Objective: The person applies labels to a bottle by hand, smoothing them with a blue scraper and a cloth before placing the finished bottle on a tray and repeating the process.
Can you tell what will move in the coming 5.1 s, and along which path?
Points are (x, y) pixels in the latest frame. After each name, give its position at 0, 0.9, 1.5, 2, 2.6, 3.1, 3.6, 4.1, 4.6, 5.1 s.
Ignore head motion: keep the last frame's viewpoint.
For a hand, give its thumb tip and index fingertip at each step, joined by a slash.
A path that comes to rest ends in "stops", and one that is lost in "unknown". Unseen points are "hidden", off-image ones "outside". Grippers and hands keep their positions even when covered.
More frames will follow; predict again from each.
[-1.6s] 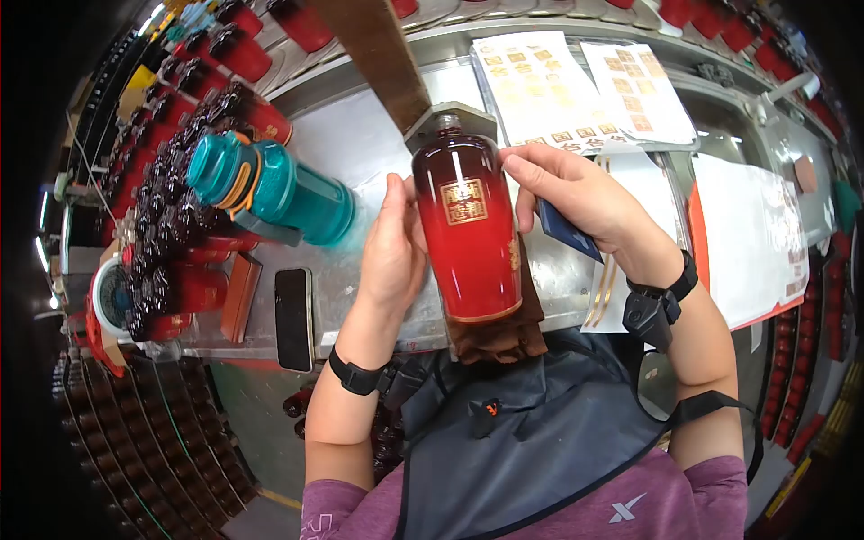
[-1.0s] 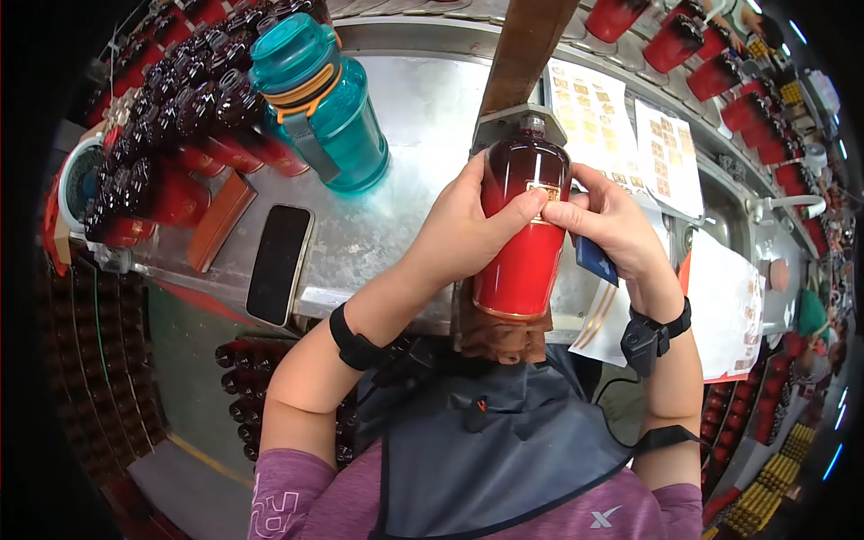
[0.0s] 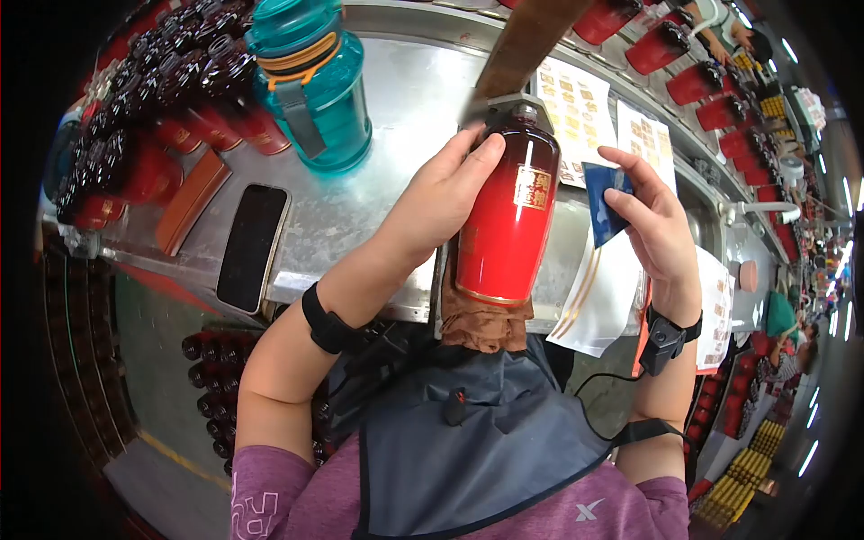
red and black gradient bottle: (509, 209) (514, 209) (514, 205) (513, 204) (515, 206) (516, 208) (521, 210) (525, 221) (514, 211) (513, 214)
blue scraper: (607, 201) (620, 205) (595, 187) (597, 200) (593, 202) (597, 208) (700, 209) (703, 243) (591, 255) (586, 260)
square gold label: (533, 188) (516, 184) (525, 185) (526, 185) (530, 187) (531, 188) (684, 158) (631, 167) (536, 188) (541, 190)
left hand: (491, 135)/(498, 136) (509, 141)/(529, 141) (515, 169)/(491, 114) (511, 198)/(497, 126) (513, 203)/(501, 123) (526, 188)/(543, 166) (507, 205)/(480, 131) (538, 245)/(489, 146) (493, 173)/(478, 138) (521, 196)/(480, 130)
right hand: (609, 187)/(599, 152) (629, 195)/(626, 169) (602, 174)/(595, 138) (591, 190)/(596, 160) (592, 193)/(592, 162) (611, 161)/(591, 161) (693, 164)/(683, 166) (690, 204)/(691, 206) (549, 201)/(559, 199) (554, 204)/(570, 162)

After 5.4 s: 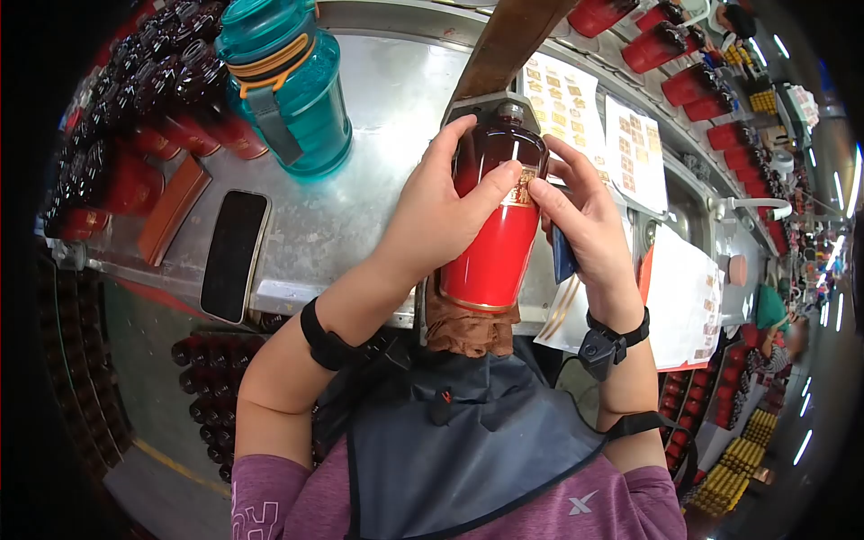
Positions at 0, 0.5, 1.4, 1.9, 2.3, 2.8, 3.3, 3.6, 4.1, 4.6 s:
left hand: (509, 171)/(472, 126) (507, 169)/(475, 131) (478, 146)/(471, 126) (510, 175)/(473, 129) (504, 167)/(472, 125) (502, 167)/(474, 125) (510, 183)/(470, 124) (505, 172)/(471, 126) stops
right hand: (533, 186)/(545, 144) (530, 188)/(538, 146) (540, 178)/(537, 148) (532, 184)/(532, 148) (533, 178)/(531, 146) (531, 178)/(531, 147) (530, 180)/(529, 146) (533, 179)/(530, 146) (533, 176)/(530, 145) (549, 167)/(533, 152)

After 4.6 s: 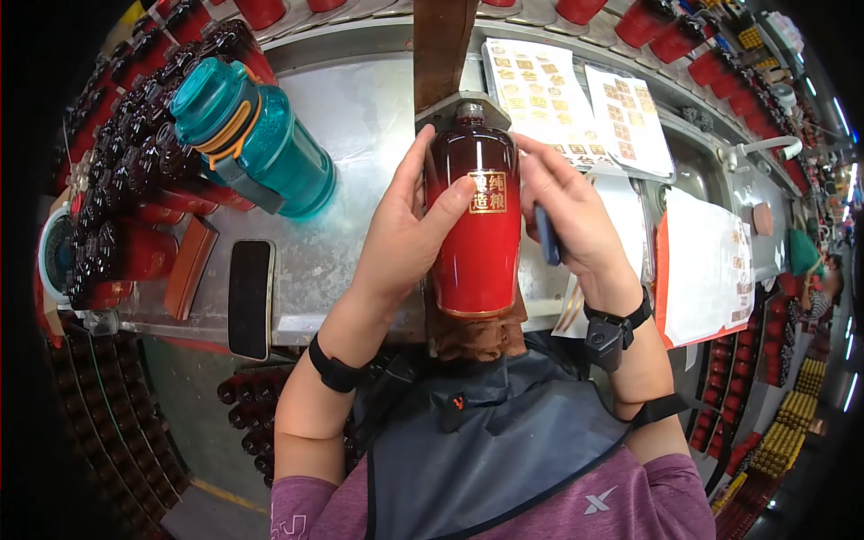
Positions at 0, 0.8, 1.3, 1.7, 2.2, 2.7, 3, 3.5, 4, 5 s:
red and black gradient bottle: (474, 217) (471, 219) (472, 217) (472, 215) (475, 215) (476, 215) (475, 215) (473, 213) (472, 218) (396, 432)
blue scraper: (547, 235) (522, 261) (523, 263) (533, 255) (543, 245) (542, 241) (556, 186) (472, 319) (524, 249) (619, 104)
square gold label: (486, 192) (488, 191) (488, 191) (488, 192) (488, 194) (488, 194) (487, 193) (489, 194) (488, 193) (403, 422)
right hand: (520, 163)/(507, 147) (526, 256)/(528, 221) (524, 256)/(528, 224) (538, 223)/(533, 207) (506, 194)/(525, 163) (505, 195)/(527, 163) (550, 146)/(544, 134) (509, 297)/(491, 287) (503, 205)/(490, 183) (629, 103)/(611, 71)

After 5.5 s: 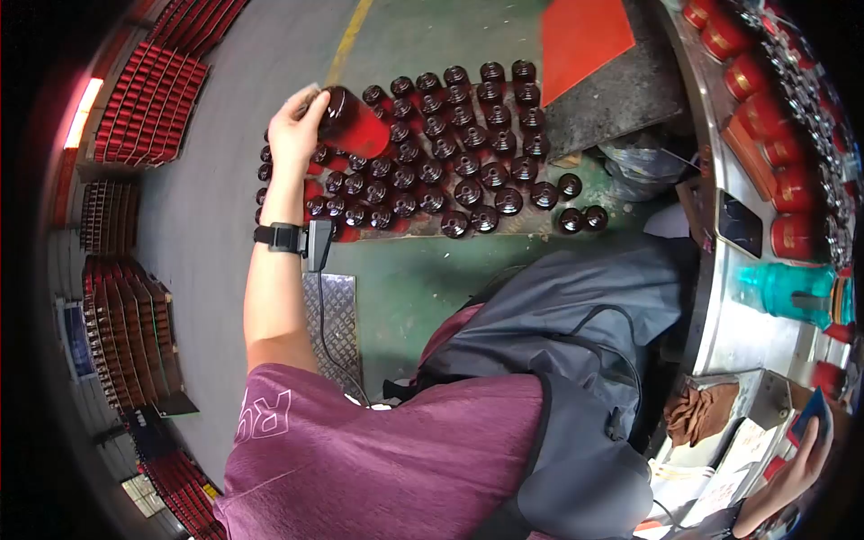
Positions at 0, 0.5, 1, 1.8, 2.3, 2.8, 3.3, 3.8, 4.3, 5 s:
red and black gradient bottle: (351, 124) (312, 191) (295, 169) (313, 178) (317, 181) hidden hidden hidden hidden hidden
red and black gradient bottle: hidden hidden hidden hidden hidden hidden (811, 444) (825, 412) (773, 515) (748, 435)
blue scraper: (813, 420) (815, 373) (795, 327) (754, 304) (754, 373) (738, 539) outside outside hidden (711, 495)
left hand: (327, 97)/(321, 91) (298, 174)/(289, 175) (288, 163)/(279, 166) (307, 179)/(300, 177) (319, 183)/(312, 178) (368, 142)/(361, 135) (438, 50)/(427, 45) (779, 167)/(806, 153) unknown
right hand: (816, 428)/(823, 413) (821, 380)/(826, 365) (804, 323)/(811, 313) (756, 296)/(768, 293) (760, 367)/(766, 367) outside/(754, 536) unknown

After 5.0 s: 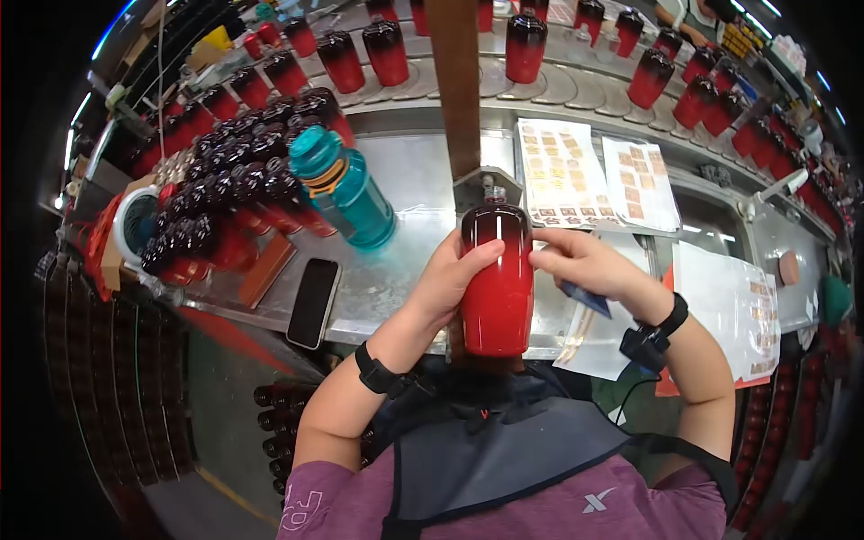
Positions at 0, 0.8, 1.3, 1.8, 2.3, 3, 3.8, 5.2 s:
red and black gradient bottle: (495, 277) (485, 253) (484, 242) stops
blue scraper: (586, 297) (620, 198) (627, 212) (614, 184) (612, 164) (538, 230) (529, 240) (527, 239)
gold logo and characters label: hidden hidden hidden hidden (585, 156) (497, 223) stops
left hand: (500, 245)/(503, 229) (459, 218)/(481, 219) (481, 270)/(444, 212) (454, 279)/(430, 228) (475, 277)/(438, 219) (488, 231)/(448, 204) (494, 246)/(455, 204) (495, 248)/(454, 199)
right hand: (532, 254)/(522, 242) (587, 172)/(589, 182) (598, 200)/(610, 190) (588, 168)/(598, 157) (582, 142)/(590, 138) (495, 203)/(496, 202) (490, 207)/(492, 202) (492, 205)/(492, 196)

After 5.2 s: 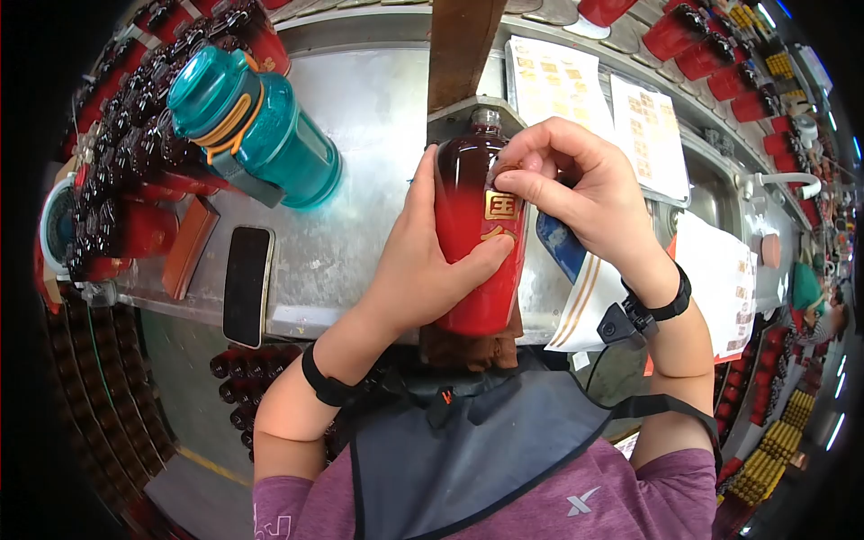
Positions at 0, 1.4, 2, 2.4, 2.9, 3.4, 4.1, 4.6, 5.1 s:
red and black gradient bottle: (481, 229) (497, 231) (496, 229) (499, 230) (502, 231) (504, 230) (507, 230) (506, 232) (514, 234)
blue scraper: (559, 244) (574, 246) (593, 167) (569, 183) (566, 185) (568, 183) (568, 182) (570, 184) hidden
left hand: (504, 246)/(437, 150) (497, 163)/(486, 129) (497, 170)/(483, 128) (505, 174)/(488, 129) (529, 176)/(490, 126) (528, 169)/(489, 123) (513, 163)/(495, 124) (524, 165)/(501, 126) (523, 157)/(509, 123)
right hand: (509, 181)/(508, 165) (527, 172)/(524, 138) (600, 111)/(559, 117) (585, 133)/(553, 133) (575, 157)/(562, 144) stops

